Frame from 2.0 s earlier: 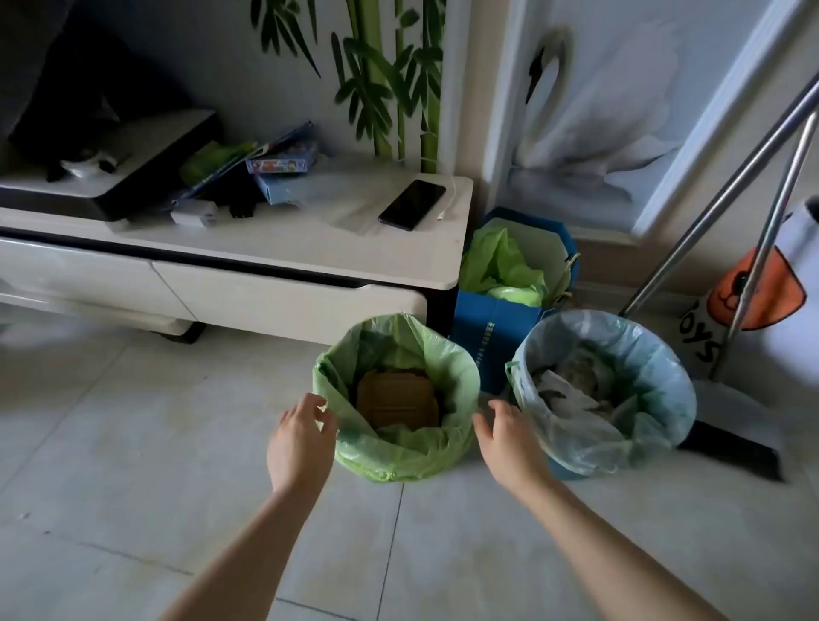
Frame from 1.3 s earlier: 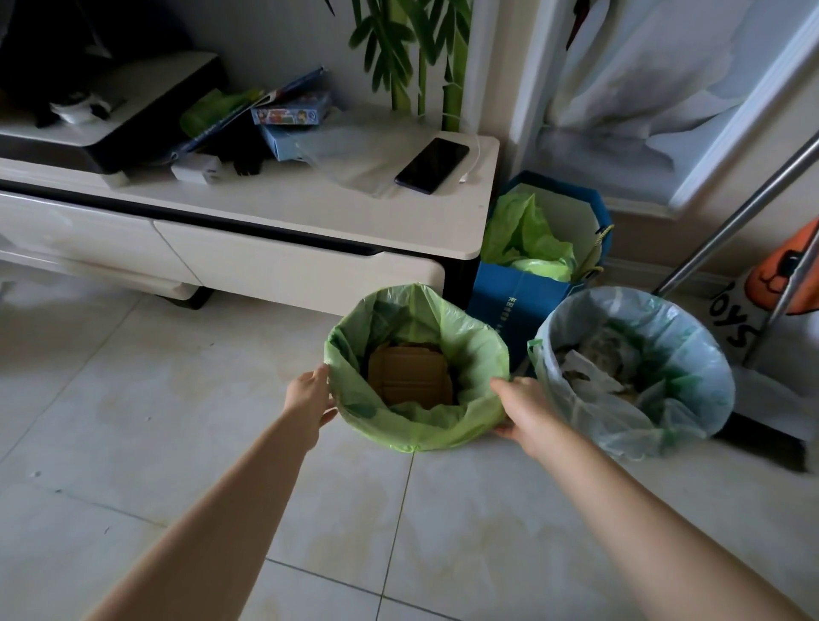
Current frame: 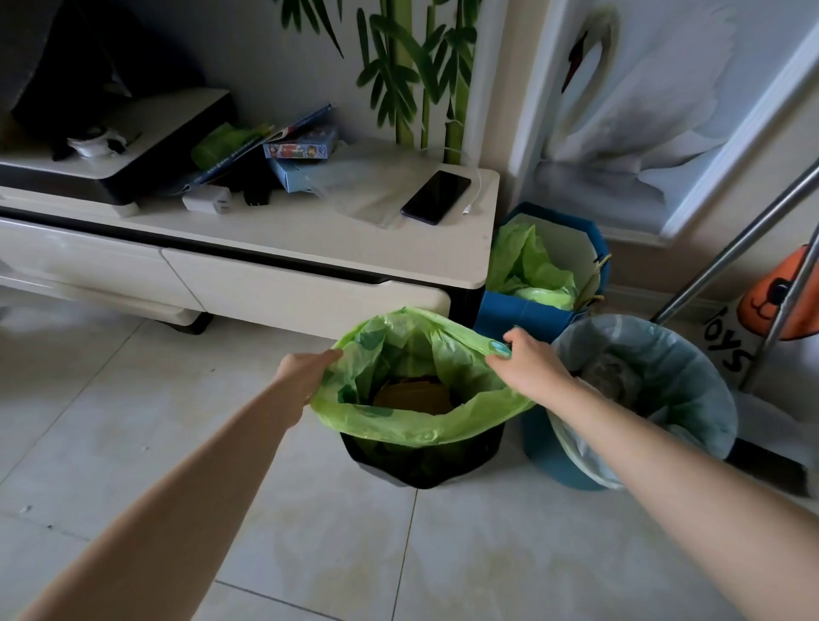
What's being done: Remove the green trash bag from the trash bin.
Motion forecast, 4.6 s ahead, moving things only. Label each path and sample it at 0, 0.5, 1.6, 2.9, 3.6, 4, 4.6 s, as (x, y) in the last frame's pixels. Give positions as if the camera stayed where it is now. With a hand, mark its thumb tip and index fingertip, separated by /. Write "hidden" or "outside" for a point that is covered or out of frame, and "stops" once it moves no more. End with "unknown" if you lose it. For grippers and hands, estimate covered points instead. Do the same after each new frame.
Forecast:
green trash bag with lemon print: (420, 380) (415, 393) (423, 356) outside (401, 590) (414, 578) (424, 575)
left hand: (344, 351)/(338, 365) (278, 360)/(285, 355) (292, 314)/(300, 298) (8, 516)/(29, 514) (191, 572)/(202, 579) (269, 542)/(266, 502) (335, 546)/(317, 544)
right hand: (490, 354)/(505, 338) (533, 346)/(531, 338) (554, 290)/(545, 298) (800, 487)/(768, 455) (575, 463)/(547, 450) (556, 463)/(547, 443) (563, 492)/(563, 486)

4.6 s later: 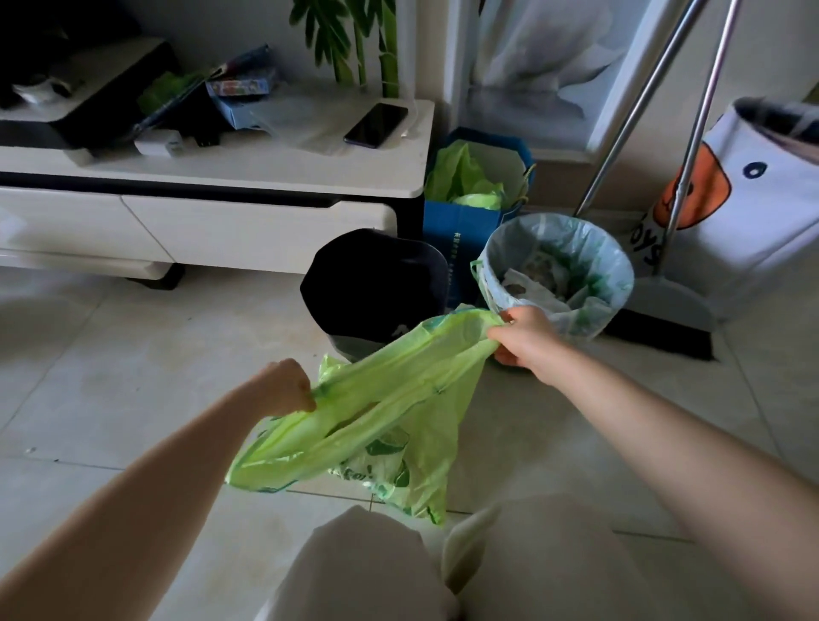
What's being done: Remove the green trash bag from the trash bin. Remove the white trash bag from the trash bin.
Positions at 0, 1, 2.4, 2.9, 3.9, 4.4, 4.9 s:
green trash bag with lemon print: (384, 416) (351, 383) (416, 382) stops
white trash bag with leaf print: (555, 274) (555, 274) (555, 274) (557, 278) (561, 279) (558, 276) (567, 254)
left hand: (310, 406)/(295, 407) (229, 318)/(236, 336) (431, 279)/(440, 274) (495, 270)/(487, 282) (471, 303)/(469, 298) (505, 257)/(479, 266) (463, 192)/(461, 202)
right hand: (488, 335)/(488, 331) (421, 350)/(442, 355) (614, 318)/(612, 330) (617, 309)/(600, 307) (653, 341)/(652, 336) (606, 270)/(620, 280) (711, 222)/(710, 229)

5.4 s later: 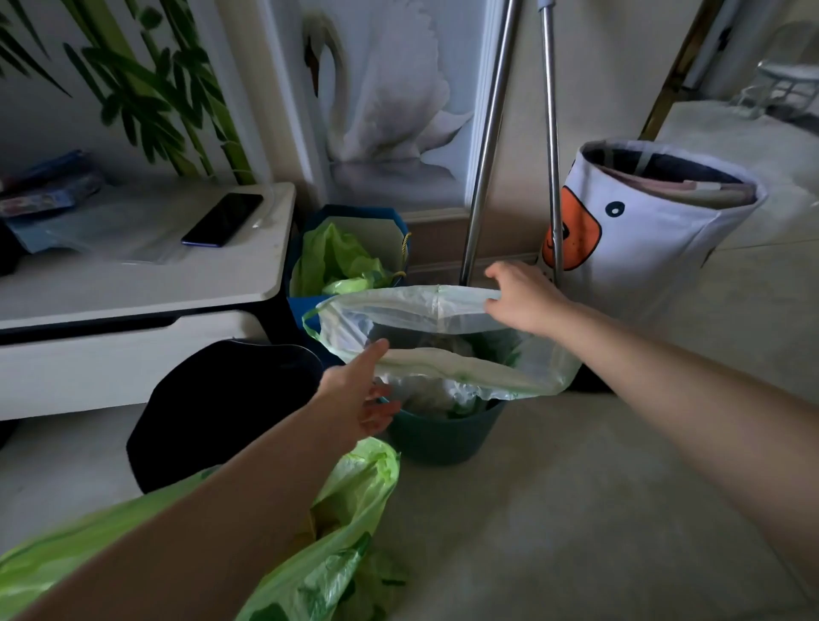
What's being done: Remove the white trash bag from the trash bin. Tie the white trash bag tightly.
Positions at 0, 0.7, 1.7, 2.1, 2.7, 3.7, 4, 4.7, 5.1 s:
white trash bag with leaf print: (442, 348) (430, 342) (396, 259) (435, 244) (674, 555) (473, 545) (472, 538) (500, 521) (502, 522)
left hand: (392, 344)/(380, 378) (347, 341)/(352, 343) (70, 165)/(76, 154) outside (248, 285)/(243, 307) (271, 506)/(265, 520) (290, 520)/(287, 513) (454, 425)/(440, 398) (453, 420)/(458, 409)
right hand: (487, 304)/(491, 273) (504, 284)/(504, 293) (664, 12)/outside outside outside (674, 431)/(665, 449) (635, 417)/(661, 401) (527, 576)/(519, 573) (517, 572)/(508, 569)

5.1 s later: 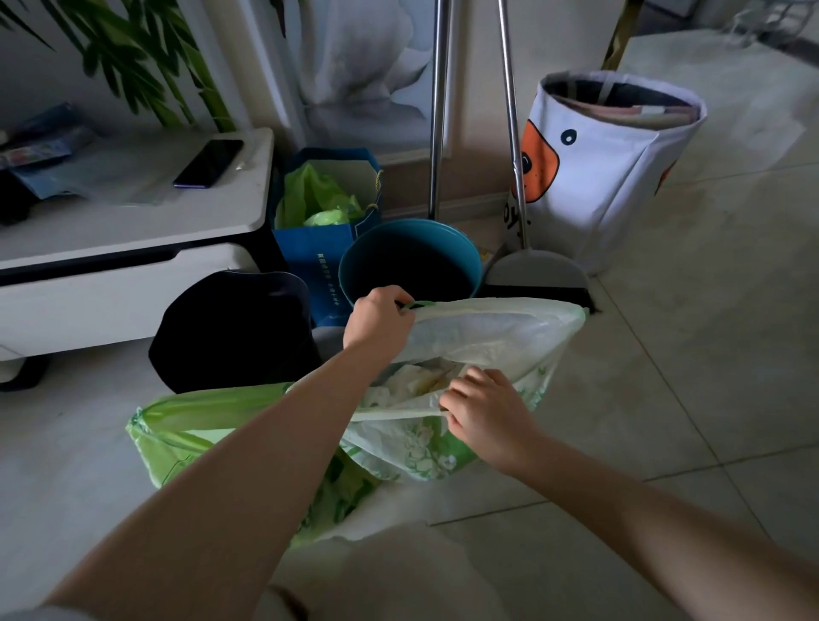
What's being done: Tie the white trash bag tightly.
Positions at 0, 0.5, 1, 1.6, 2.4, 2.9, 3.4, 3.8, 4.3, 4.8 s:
white trash bag with leaf print: (448, 382) (434, 385) (436, 394) (419, 411) (431, 465) (430, 478) (430, 488) (436, 500) (413, 514) (436, 531)
left hand: (408, 308)/(414, 302) (405, 305)/(411, 302) (404, 310)/(404, 314) (405, 148)/(413, 154) (411, 237)/(427, 219) (498, 361)/(469, 324) (473, 359)/(447, 389) (444, 359)/(471, 362) (403, 356)/(416, 364) (434, 398)/(449, 398)
right hand: (462, 420)/(455, 417) (464, 377)/(465, 375) (491, 349)/(483, 352) (517, 125)/(509, 131) (442, 235)/(433, 241) (420, 222)/(408, 235) (467, 202)/(443, 206) (493, 195)/(471, 195) (521, 175)/(511, 212) (454, 218)/(427, 276)

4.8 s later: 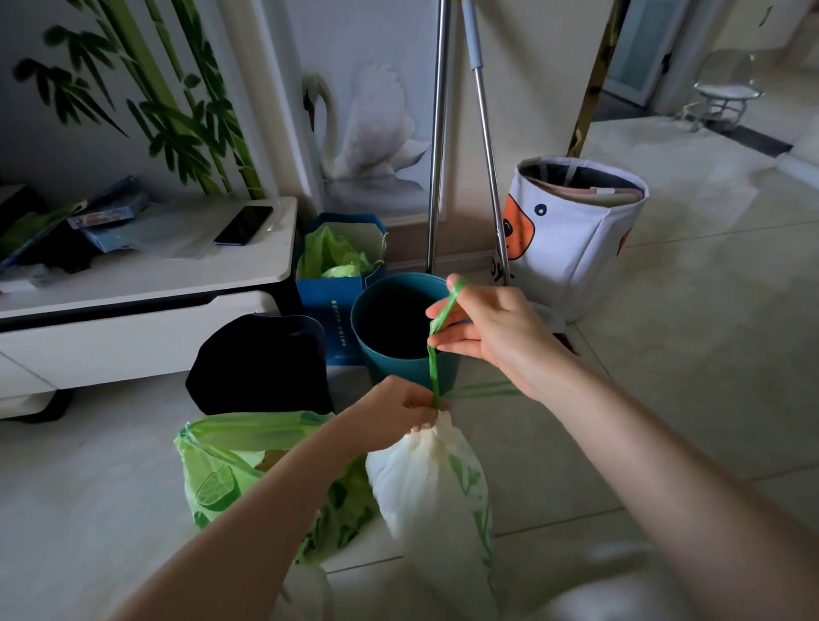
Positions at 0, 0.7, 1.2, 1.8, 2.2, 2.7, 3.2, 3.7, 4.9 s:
white trash bag with leaf print: (435, 506) (430, 499) (430, 502) (427, 503) (429, 506) (429, 504) (425, 497) (424, 501) (436, 485)
left hand: (433, 411)/(445, 413) (412, 396)/(422, 408) (408, 406)/(418, 408) (400, 410)/(395, 409) (394, 409)/(394, 401) (403, 406)/(402, 402) (397, 401)/(396, 394) (400, 404)/(399, 397) (365, 414)/(364, 416)
right hand: (447, 280)/(430, 317) (439, 382)/(433, 394) (424, 410)/(403, 400) (406, 413)/(406, 411) (401, 414)/(401, 414) (413, 406)/(405, 404) (408, 365)/(408, 372) (407, 383)/(406, 394) (491, 293)/(491, 308)

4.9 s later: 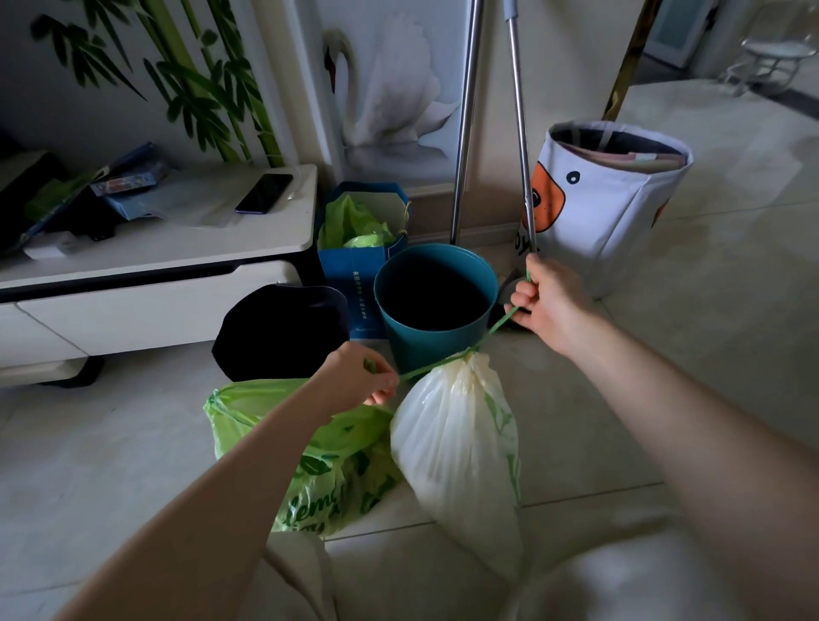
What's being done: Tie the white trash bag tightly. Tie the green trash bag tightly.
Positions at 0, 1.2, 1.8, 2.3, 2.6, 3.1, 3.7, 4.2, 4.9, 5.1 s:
green trash bag with lemon print: (314, 455) (314, 455) (288, 441) (284, 439) (274, 444) (267, 476) (225, 473) (228, 495) (286, 479) (287, 468)
white trash bag with leaf print: (461, 455) (468, 435) stops
left hand: (394, 381)/(393, 384) (230, 404)/(227, 408) (319, 466)/(333, 447) (293, 449)/(294, 453) (275, 477)/(273, 458) (218, 455)/(226, 449) (161, 359)/(167, 353) (223, 356)/(225, 340) (335, 399)/(301, 359) (315, 387)/(305, 394)
right hand: (527, 259)/(528, 274) (364, 361)/(369, 361) (347, 388)/(351, 381) (331, 367)/(330, 371) (314, 349)/(310, 351) (302, 345)/(301, 354) (265, 275)/(267, 280) (224, 362)/(222, 347) (225, 338)/(230, 342) (229, 293)/(227, 295)

